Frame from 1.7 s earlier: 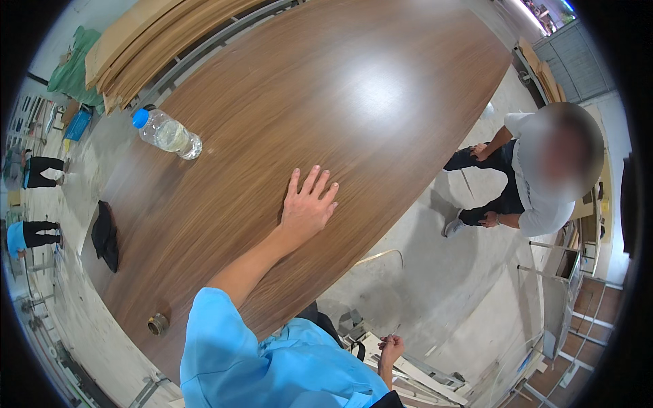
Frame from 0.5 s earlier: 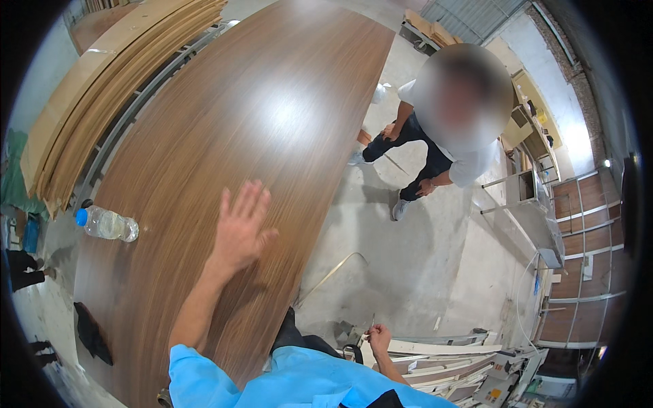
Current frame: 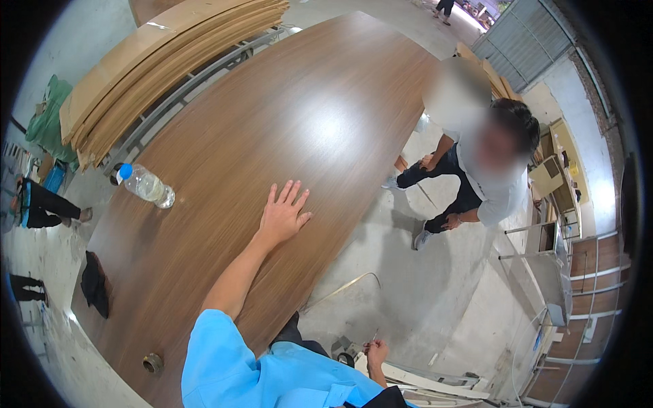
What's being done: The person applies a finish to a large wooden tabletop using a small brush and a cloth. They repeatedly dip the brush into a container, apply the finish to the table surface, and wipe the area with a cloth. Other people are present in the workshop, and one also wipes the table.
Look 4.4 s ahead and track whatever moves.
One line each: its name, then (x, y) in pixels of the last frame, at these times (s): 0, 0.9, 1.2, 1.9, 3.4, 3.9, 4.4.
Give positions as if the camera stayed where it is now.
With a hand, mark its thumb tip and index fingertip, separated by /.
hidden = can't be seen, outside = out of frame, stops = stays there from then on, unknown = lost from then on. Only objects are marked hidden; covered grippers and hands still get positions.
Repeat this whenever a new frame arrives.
small glass jar of brown finish: (152, 363) (152, 363) (153, 354) (181, 398) outside stops
small thin brush: (374, 338) (346, 342) (370, 357) (308, 398) outside outside outside
left hand: (308, 218)/(305, 193) (187, 373)/(166, 374) (164, 340)/(139, 343) (197, 388)/(179, 373) outside stops
right hand: (372, 340)/(371, 341) (344, 344)/(344, 344) (365, 360)/(364, 360) (305, 399)/(305, 398) outside outside outside

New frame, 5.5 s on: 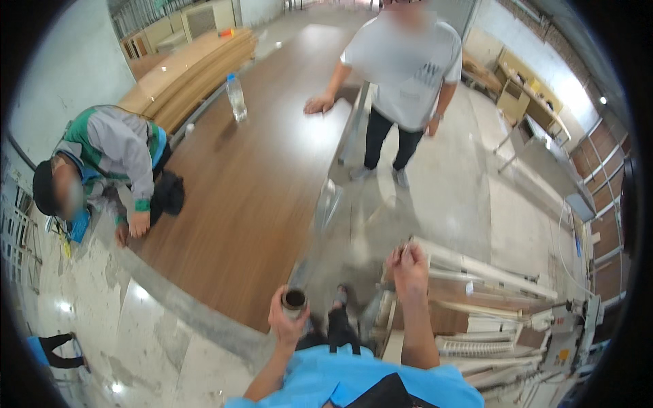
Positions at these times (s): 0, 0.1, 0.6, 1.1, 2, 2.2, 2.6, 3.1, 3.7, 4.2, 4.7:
small glass jar of brown finish: (294, 302) (294, 304) (293, 298) (297, 309) (294, 326) (293, 328) (297, 328) (295, 330) (280, 341) (268, 350) (255, 357)
small thin brush: (406, 248) (394, 246) (354, 227) (342, 234) (313, 235) (314, 224) (313, 232) (308, 246) (298, 272) (293, 278) (281, 308)
left hand: (308, 306)/(284, 292) (310, 307)/(285, 292) (307, 299)/(280, 285) (314, 309)/(284, 298) (311, 325)/(278, 314) (310, 328)/(278, 318) (312, 328)/(281, 317) (312, 331)/(280, 319) (297, 343)/(265, 329) (286, 352)/(253, 339) (273, 357)/(239, 347)
right hand: (404, 250)/(398, 251) (393, 246)/(389, 245) (354, 232)/(351, 229) (344, 238)/(340, 238) (314, 238)/(315, 235) (315, 229)/(316, 226) (311, 237)/(312, 234) (305, 249)/(307, 247) (296, 273)/(296, 272) (291, 286)/(294, 284) (280, 309)/(282, 307)

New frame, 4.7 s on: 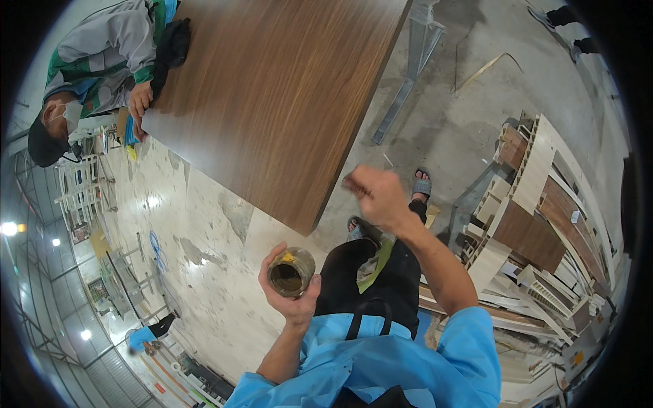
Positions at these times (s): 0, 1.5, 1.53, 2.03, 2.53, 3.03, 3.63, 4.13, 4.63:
small glass jar of brown finish: (291, 272) (288, 271) (289, 266) (301, 259) (274, 266) (276, 267) (284, 262) (328, 231) (368, 190)
small thin brush: (349, 183) (354, 169) (364, 156) (381, 103) (345, 211) (350, 191) (346, 192) (407, 65) (407, 41)
left hand: (319, 275)/(270, 253) (315, 272)/(269, 251) (315, 271)/(270, 249) (327, 262)/(280, 240) (301, 267)/(253, 248) (301, 267)/(257, 248) (311, 265)/(262, 244) (360, 236)/(302, 209) (401, 196)/(337, 169)
right hand: (347, 185)/(351, 181) (365, 161)/(369, 157) (368, 155)/(372, 151) (381, 119)/(389, 116) (339, 219)/(349, 215) (350, 197)/(359, 193) (354, 188)/(362, 182) (404, 68)/(411, 69) (413, 41)/(420, 39)

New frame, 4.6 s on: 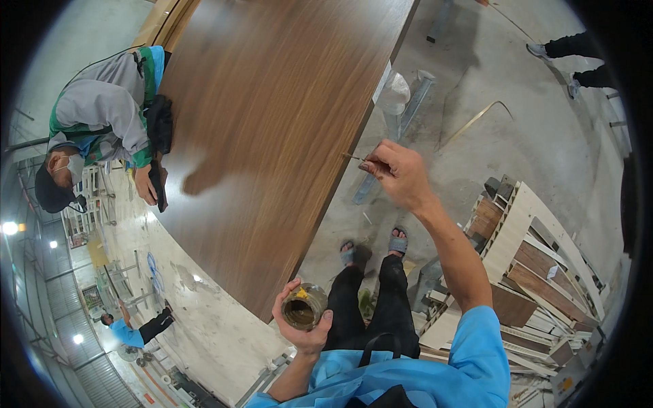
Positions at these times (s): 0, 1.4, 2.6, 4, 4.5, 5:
small glass jar of brown finish: (304, 307) (328, 255) (353, 215) (392, 167) (396, 153) (401, 150)
small thin brush: (360, 159) (387, 98) (386, 111) (403, 73) (408, 58) (412, 49)
left hand: (330, 311)/(283, 289) (359, 271)/(311, 231) (387, 243)/(337, 187) (426, 191)/(371, 137) (430, 177)/(374, 124) (433, 175)/(380, 119)
right hand: (366, 159)/(374, 155) (393, 115)/(401, 112) (393, 116)/(409, 110) (408, 74)/(417, 69) (411, 65)/(425, 60) (414, 56)/(432, 54)

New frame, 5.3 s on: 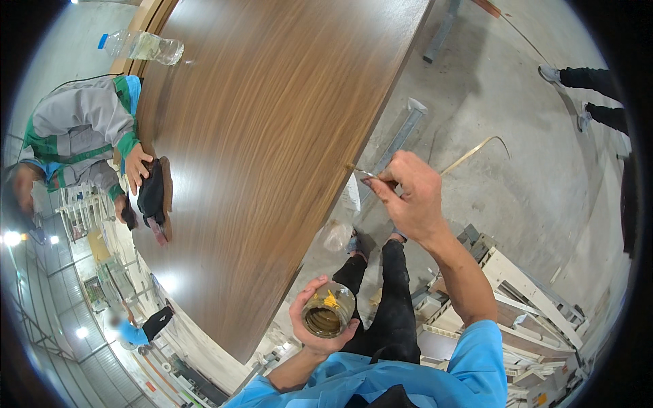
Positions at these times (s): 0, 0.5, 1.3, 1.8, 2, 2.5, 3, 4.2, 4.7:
small glass jar of brown finish: (328, 311) (313, 329) (255, 373) (245, 380) (247, 375) (237, 385) (236, 391) (227, 401) (234, 406)
small thin brush: (365, 173) (333, 240) hidden hidden hidden hidden hidden (221, 375) (227, 382)
black cloth: (152, 192) (152, 192) (170, 175) (244, 111) (318, 115) (279, 295) (282, 287) hidden hidden
small pink block: (157, 231) (157, 231) (157, 231) (211, 168) (321, 192) hidden hidden hidden hidden
left hand: (359, 319)/(308, 291) (346, 338)/(291, 312) (275, 372)/(238, 365) (263, 377)/(230, 371) (266, 376)/(230, 366) (251, 385)/(222, 378) (248, 391)/(221, 381) (236, 404)/(215, 394) outside/(225, 400)
right hand: (365, 192)/(386, 190) (332, 250)/(349, 252) (162, 197)/(150, 187) (247, 114)/(219, 100) (354, 138)/(319, 111) (265, 332)/(253, 324) (281, 318)/(263, 312) (237, 397)/(221, 374) (246, 406)/(231, 384)

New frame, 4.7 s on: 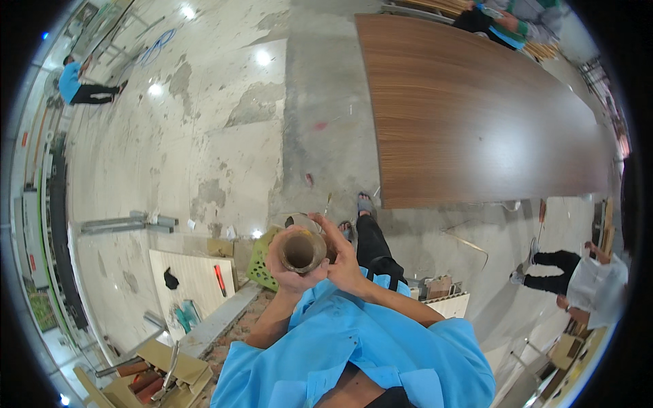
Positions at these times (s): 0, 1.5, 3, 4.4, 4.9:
small glass jar of brown finish: (302, 249) (531, 237) (586, 241) (557, 240) (533, 233)
small thin brush: (326, 207) (551, 255) (591, 249) (573, 228) (563, 197)
left hand: (327, 260)/(288, 230) (529, 250)/(538, 222) (583, 248)/(589, 233) (557, 247)/(558, 230) (535, 238)/(531, 222)
right hand: (306, 261)/(315, 214) (550, 259)/(550, 258) (591, 251)/(590, 253) (573, 231)/(572, 229) (562, 201)/(563, 199)

